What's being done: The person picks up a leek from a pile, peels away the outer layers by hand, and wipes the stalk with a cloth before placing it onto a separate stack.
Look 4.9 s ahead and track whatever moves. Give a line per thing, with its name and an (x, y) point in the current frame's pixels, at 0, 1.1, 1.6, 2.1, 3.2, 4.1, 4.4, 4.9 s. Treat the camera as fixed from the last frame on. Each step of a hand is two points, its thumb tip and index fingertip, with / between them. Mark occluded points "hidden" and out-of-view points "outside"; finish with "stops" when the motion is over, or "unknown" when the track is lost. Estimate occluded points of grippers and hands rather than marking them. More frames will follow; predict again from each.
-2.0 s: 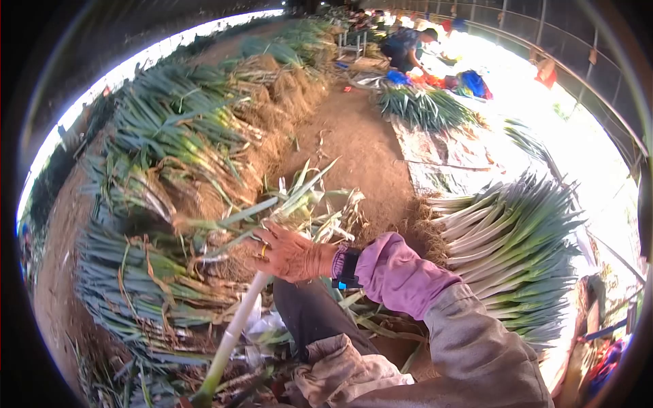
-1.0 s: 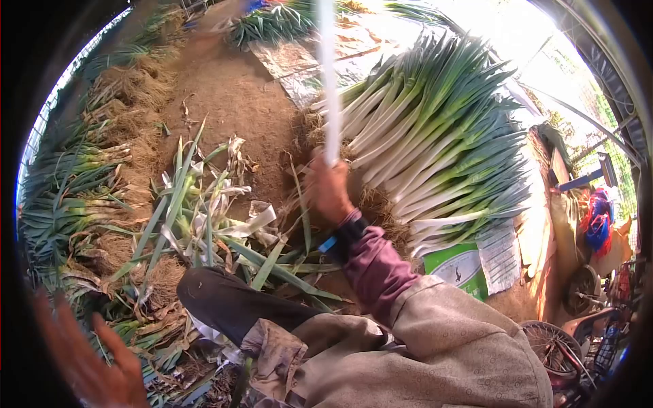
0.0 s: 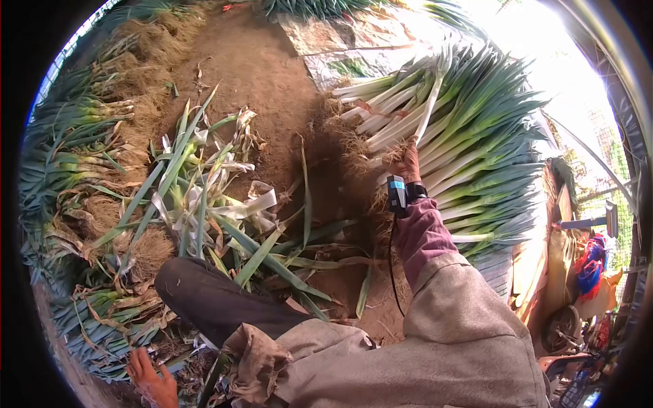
peeled leek: (436, 87) (414, 95) hidden hidden hidden hidden hidden hidden
leek with long green leaves: hidden hidden hidden hidden hidden (195, 391) (196, 388) (143, 406)
left hand: (158, 370)/(138, 349) (172, 392)/(163, 377) unknown
right hand: (417, 132)/(403, 144) (368, 126)/(378, 128) unknown

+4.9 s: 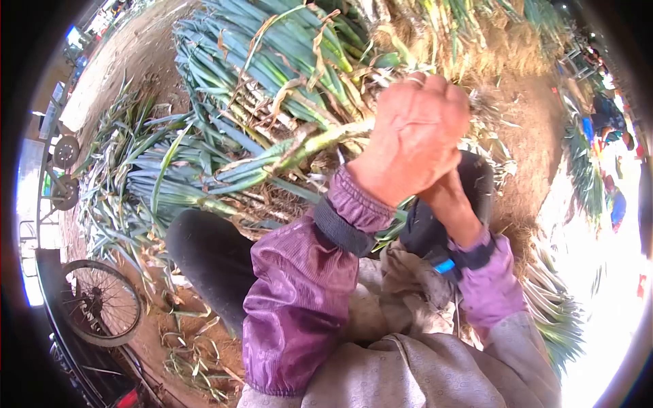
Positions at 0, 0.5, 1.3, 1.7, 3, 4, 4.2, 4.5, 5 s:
leek with long green leaves: (306, 148) (374, 140) (397, 41) (348, 58) (323, 119) (323, 113) (252, 126) (211, 151) (314, 161)
long green outer leek leaf: hidden hidden hidden hidden hidden (351, 180) (418, 172) (438, 139) (452, 157)
left hand: (445, 123)/(445, 109) (315, 149)/(299, 147) (318, 76)/(310, 63) (305, 81)/(291, 66) (219, 141)/(226, 155) (282, 169)/(272, 162) (229, 170)/(220, 169) (198, 177)/(206, 183) (309, 211)/(317, 224)
right hand: (416, 163)/(409, 146) (470, 93)/(461, 110) (456, 24)/(430, 49) (380, 62)/(376, 95) (359, 73)/(345, 99) (341, 142)/(336, 161) (519, 95)/(504, 94) (539, 105)/(542, 108) (343, 179)/(361, 181)

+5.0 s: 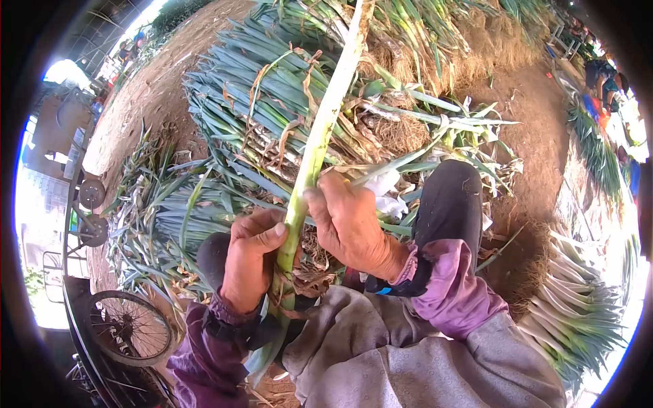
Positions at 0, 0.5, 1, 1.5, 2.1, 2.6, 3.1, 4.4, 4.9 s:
leek with long green leaves: (304, 189) (303, 204) (358, 249) (335, 261) (302, 239) (271, 243) (234, 141) (377, 134) (391, 121)
beige wiping cloth: (414, 291) (414, 291) (414, 291) (414, 291) (414, 291) (414, 291) (414, 291) (406, 282) (400, 258)
thin pale leek sheath: (321, 163) (351, 114) (458, 111) (467, 129) hidden hidden hidden hidden hidden
left hand: (284, 221)/(296, 233) (270, 246)/(303, 273) (316, 330)/(311, 323) (280, 343)/(273, 338) (263, 317)/(249, 313) (249, 295)/(233, 291) (197, 168)/(184, 153) (364, 242)/(378, 222) (367, 245)/(367, 252)
right hand: (309, 196)/(323, 196) (356, 164)/(364, 161) (453, 98)/(446, 89) (498, 82)/(491, 83) (382, 128)/(392, 117) (421, 114)/(412, 84) (443, 146)/(457, 143) (429, 287)/(446, 269) (440, 266)/(436, 253)

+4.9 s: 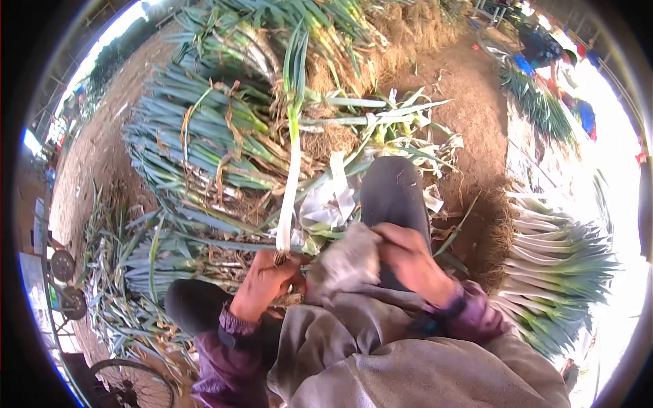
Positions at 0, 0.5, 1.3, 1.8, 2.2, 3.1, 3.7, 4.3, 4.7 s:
leek with long green leaves: (295, 138) (291, 177) (278, 222) (279, 244) (277, 240) (201, 245) (226, 285) (232, 280) (248, 259)
beige wiping cloth: (345, 263) (268, 204) (258, 252) (308, 228) (289, 265) (359, 147) (265, 165) (296, 153) (273, 272)
left hand: (300, 259)/(305, 266) (289, 351)/(273, 359) (294, 344)/(295, 309) (293, 348)/(286, 324) (257, 331)/(239, 305) (228, 349)/(226, 326) (251, 399)/(244, 371) (256, 394)/(250, 366) (222, 350)/(209, 327)
right hand: (379, 261)/(372, 250) (285, 173)/(285, 178) (291, 187)/(279, 211) (327, 162)/(310, 187) (294, 194)/(296, 203) (371, 124)/(353, 126) (244, 160)/(250, 157) (249, 168)/(245, 166) (276, 208)/(258, 236)

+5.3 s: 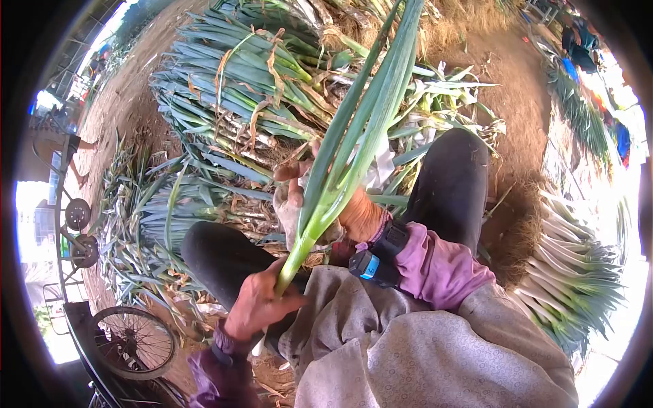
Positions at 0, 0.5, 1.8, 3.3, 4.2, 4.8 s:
leek with long green leaves: (311, 230) (309, 216) (309, 208) (332, 172) (409, 140) (402, 164)
beige wiping cloth: (294, 214) (388, 149) (357, 152) (420, 226) (436, 248) (329, 124)
left hand: (302, 301)/(292, 274) (305, 265)/(305, 264) (314, 261)/(310, 269) (300, 201)/(293, 187) (400, 236)/(399, 208) (293, 124)/(310, 99)
right hand: (330, 155)/(299, 171) (402, 113)/(394, 110) (319, 170)/(314, 162) (439, 279)/(455, 239) (488, 205)/(503, 192) (474, 237)/(496, 208)

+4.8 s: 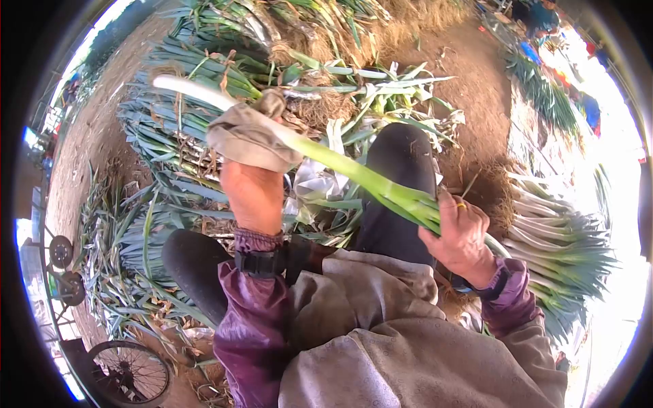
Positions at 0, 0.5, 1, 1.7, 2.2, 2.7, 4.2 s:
leek with long green leaves: (342, 165) (343, 144) (315, 170) (337, 168) (446, 93) hidden hidden
beige wiping cloth: (253, 138) (366, 187) (368, 232) (376, 242) (456, 279) (393, 234) (228, 237)
left hand: (229, 143)/(245, 118) (375, 180)/(381, 175) (354, 195)/(363, 179) (368, 223)/(343, 188) (458, 243)/(462, 214) (368, 192)/(371, 171) (182, 229)/(172, 201)
right hand: (427, 226)/(443, 194) (410, 211)/(426, 178) (382, 217)/(390, 184) (408, 222)/(407, 200) (446, 174)/(455, 189) unknown

